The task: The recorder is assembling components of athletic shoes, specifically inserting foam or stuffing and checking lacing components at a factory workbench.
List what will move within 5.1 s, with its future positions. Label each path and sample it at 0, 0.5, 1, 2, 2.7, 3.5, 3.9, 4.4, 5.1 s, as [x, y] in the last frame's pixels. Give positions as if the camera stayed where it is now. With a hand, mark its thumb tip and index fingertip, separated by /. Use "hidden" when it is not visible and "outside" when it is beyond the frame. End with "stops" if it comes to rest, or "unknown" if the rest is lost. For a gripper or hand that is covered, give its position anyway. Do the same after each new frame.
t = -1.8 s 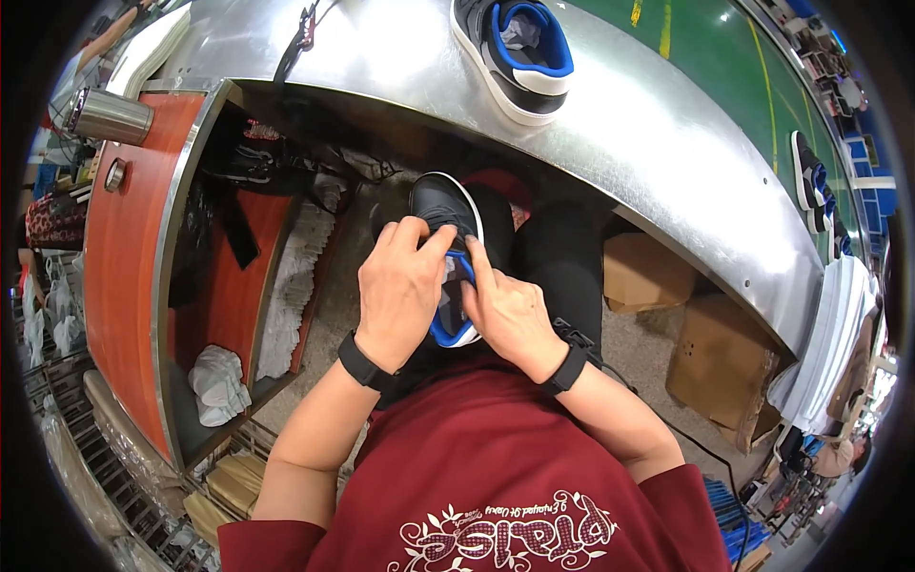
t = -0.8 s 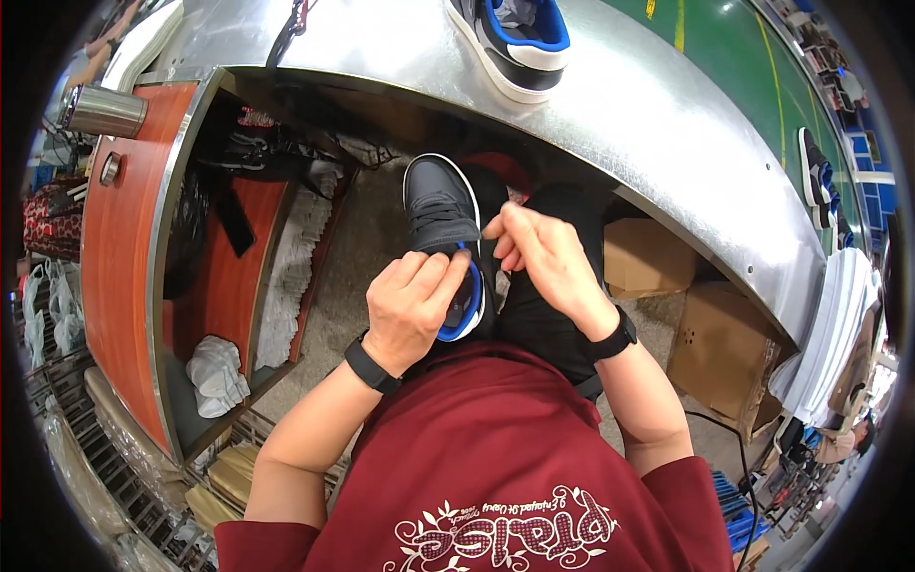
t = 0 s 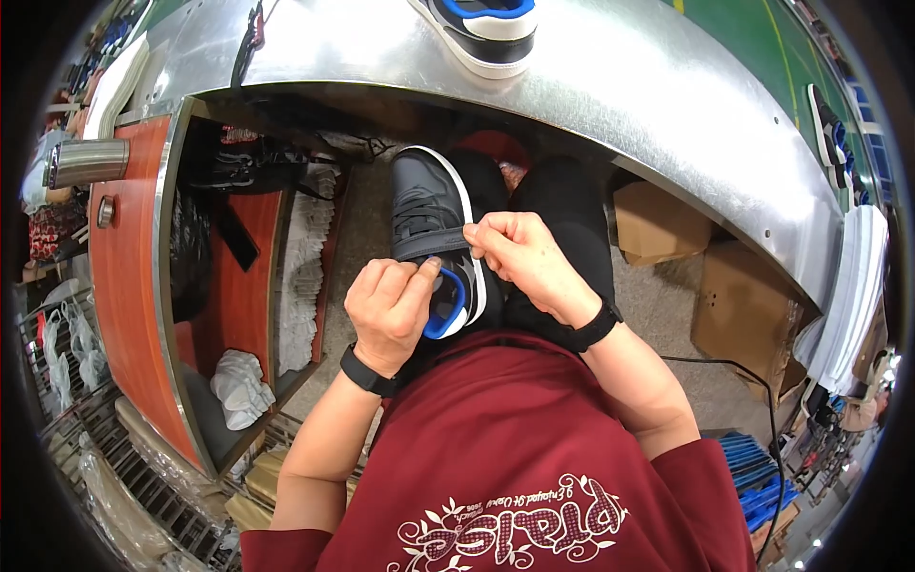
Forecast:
black sneaker with blue lining: [435, 237] [434, 240] [437, 242] [432, 261] [503, 279] [730, 117] [728, 109] [728, 99] hidden
black sneaker with blue lining: [476, 19] [476, 19] [476, 19] [476, 19] [476, 19] [484, 1] [668, 70] [675, 53] hidden
left hand: [423, 270]/[432, 264] [428, 270]/[443, 262] [429, 266]/[398, 212] [421, 265]/[443, 232] [538, 310]/[565, 284] [469, 106]/[441, 66] [612, 188]/[640, 135] [449, 29]/[428, 1] [443, 37]/[420, 3]
right hand: [466, 228]/[473, 260] [465, 240]/[478, 269] [469, 273]/[481, 224] [451, 317]/[475, 235] [532, 290]/[538, 247] [739, 179]/[749, 158] [718, 178]/[735, 167] [613, 142]/[641, 115] [746, 21]/[755, 2]

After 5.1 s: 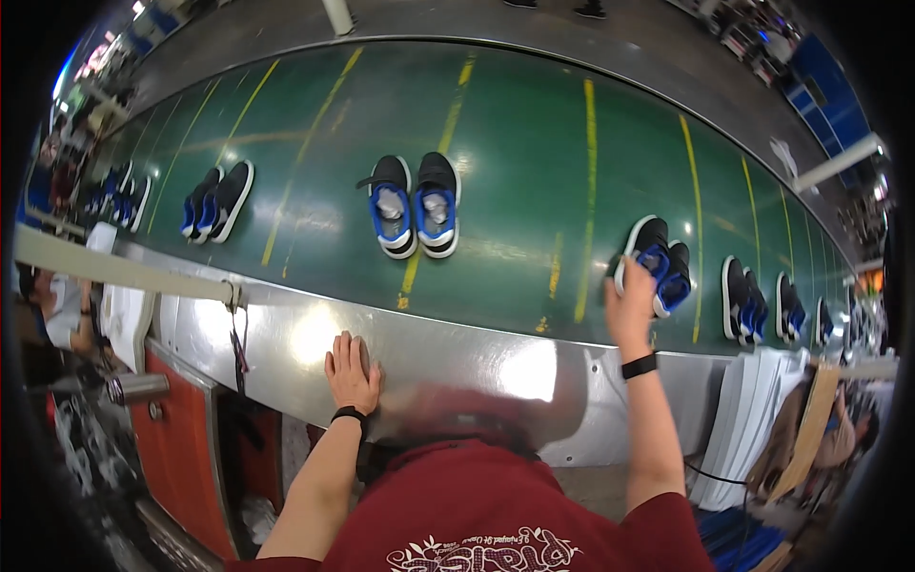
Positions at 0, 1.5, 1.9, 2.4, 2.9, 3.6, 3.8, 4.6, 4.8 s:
black sneaker with blue lining: [673, 279] [631, 326] stops
black sneaker with blue lining: [643, 255] [603, 307] stops
black sneaker with blue lining: [392, 204] [333, 347] [331, 346] [338, 363] [328, 370] [328, 364] [329, 362] stops
left hand: [374, 366]/[356, 338] [351, 367]/[346, 343] [350, 371]/[352, 364] [300, 358]/[304, 356] [338, 338]/[342, 354] [341, 366]/[342, 381] [346, 370]/[343, 385] [327, 358]/[329, 355] [328, 358]/[331, 353]
right hand: [609, 284]/[625, 256] [354, 394]/[359, 389] [354, 394]/[357, 392] [350, 409]/[366, 402] [343, 405]/[361, 400] [351, 412]/[372, 408] [352, 412]/[371, 407] [342, 402]/[351, 397] [335, 399]/[350, 394]

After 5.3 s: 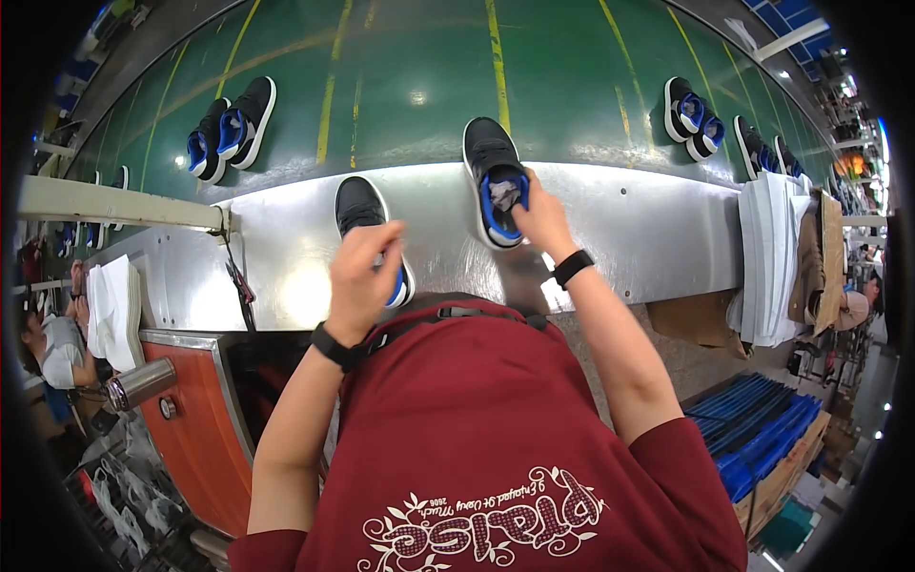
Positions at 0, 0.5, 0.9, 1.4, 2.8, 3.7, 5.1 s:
black sneaker with blue lining: [369, 236] [369, 236] [369, 236] [369, 236] [369, 236] [369, 236] [347, 244]
black sneaker with blue lining: [495, 179] [441, 224] [429, 230] [423, 231] [416, 232] [413, 230] [398, 239]
left hand: [397, 245]/[398, 227] [447, 264]/[466, 240] [425, 272]/[445, 248] [426, 277]/[440, 251] [414, 268]/[426, 252] [409, 248]/[412, 235] [390, 316]/[394, 286]
right hand: [512, 204]/[532, 170] [468, 258]/[468, 223] [463, 231]/[464, 246] [431, 234]/[453, 250] [439, 239]/[453, 266] [436, 262]/[441, 233] [453, 238]/[459, 223]

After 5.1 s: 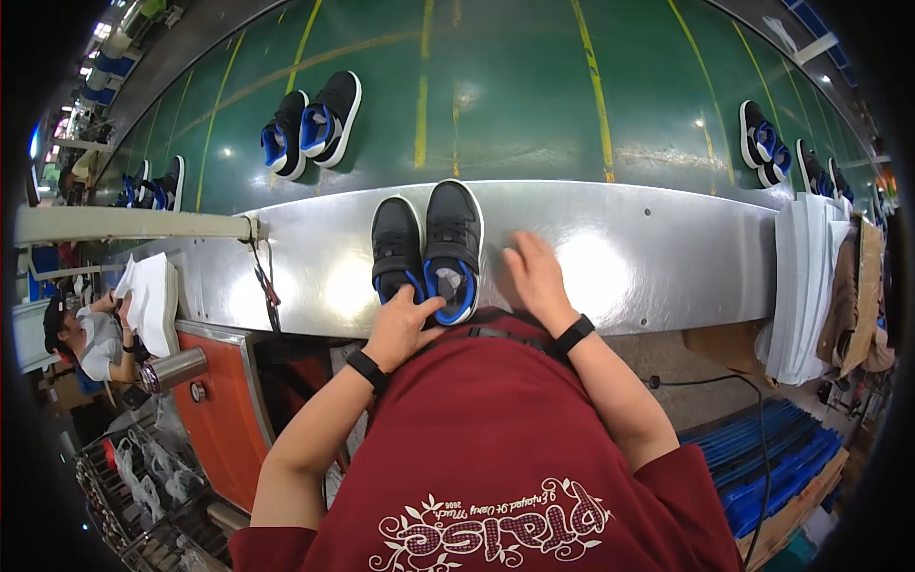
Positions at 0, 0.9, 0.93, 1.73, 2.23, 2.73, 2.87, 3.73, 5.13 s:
black sneaker with blue lining: [397, 255] [482, 89] stops
black sneaker with blue lining: [452, 250] [527, 89] stops
black sneaker with blue lining: [286, 134] [288, 123] [290, 123] [320, 248] [321, 262] stops
black sneaker with blue lining: [330, 117] [338, 119] [341, 119] [372, 234] [379, 243] [393, 246] [389, 248] [389, 245] [417, 231]
left hand: [438, 330]/[445, 300] [340, 164]/[319, 132] [331, 168]/[309, 136] [373, 306]/[359, 286] [417, 287]/[394, 274] [420, 283]/[404, 287] [422, 286]/[406, 289] [408, 281]/[398, 290] [321, 279]/[295, 258]
right hand: [509, 254]/[516, 237] [551, 248]/[561, 216] [551, 248]/[561, 216] [542, 242]/[551, 211] [477, 248]/[480, 248] [415, 247]/[426, 270] [381, 229]/[395, 252] [404, 251]/[412, 273] [431, 225]/[416, 190]

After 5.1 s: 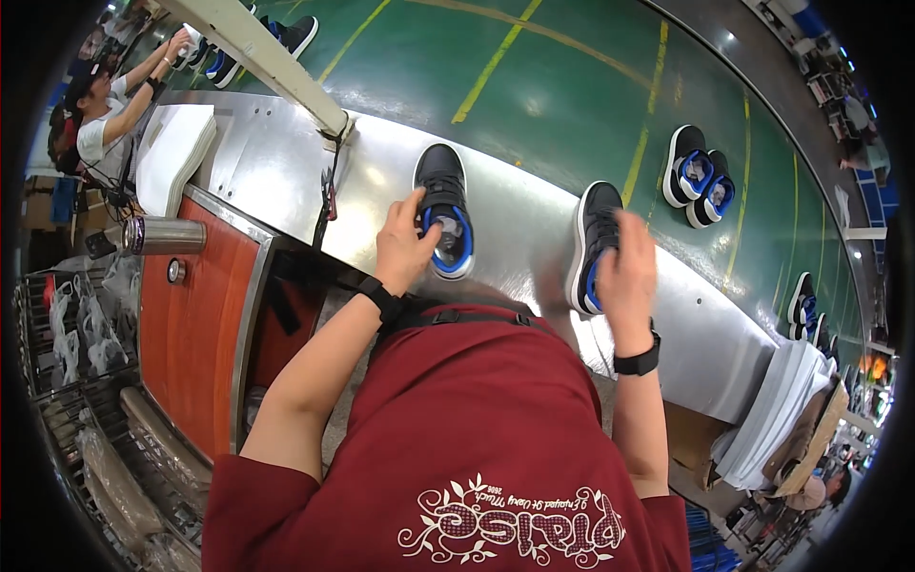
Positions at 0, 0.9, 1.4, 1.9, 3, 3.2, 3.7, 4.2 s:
black sneaker with blue lining: [445, 209] [484, 211] [474, 213] [489, 220] [486, 214] [485, 214] [489, 206] [493, 199]
black sneaker with blue lining: [595, 247] [577, 228] stops
left hand: [439, 228]/[419, 189] [470, 183]/[471, 179] [469, 194]/[458, 218] [492, 189]/[479, 214] [478, 223]/[470, 248] [476, 229]/[460, 241] [490, 230]/[499, 203] [486, 215]/[497, 191]
right hand: [610, 250]/[620, 215] [474, 277]/[491, 265] [458, 272]/[483, 263] [472, 277]/[496, 270] [467, 271]/[494, 269] [467, 268]/[490, 267] [469, 265]/[481, 263] [457, 251]/[462, 252]

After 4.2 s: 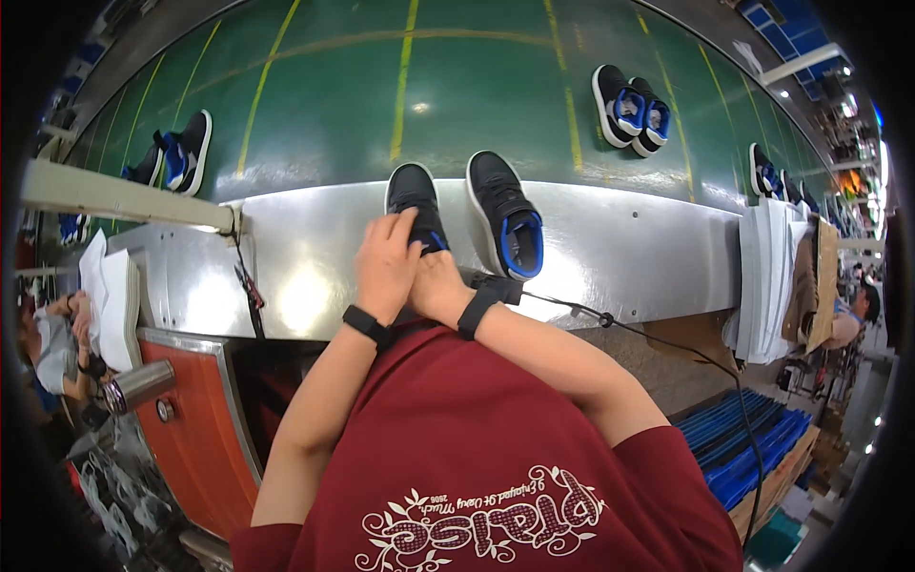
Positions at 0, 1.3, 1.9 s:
black sneaker with blue lining: [416, 217] [411, 239] [436, 214]
black sneaker with blue lining: [505, 214] [513, 213] [547, 219]
left hand: [416, 242]/[415, 213] [400, 263]/[390, 225] [480, 292]/[458, 250]
right hand: [405, 286]/[410, 284] [480, 238]/[490, 209] [531, 242]/[545, 212]

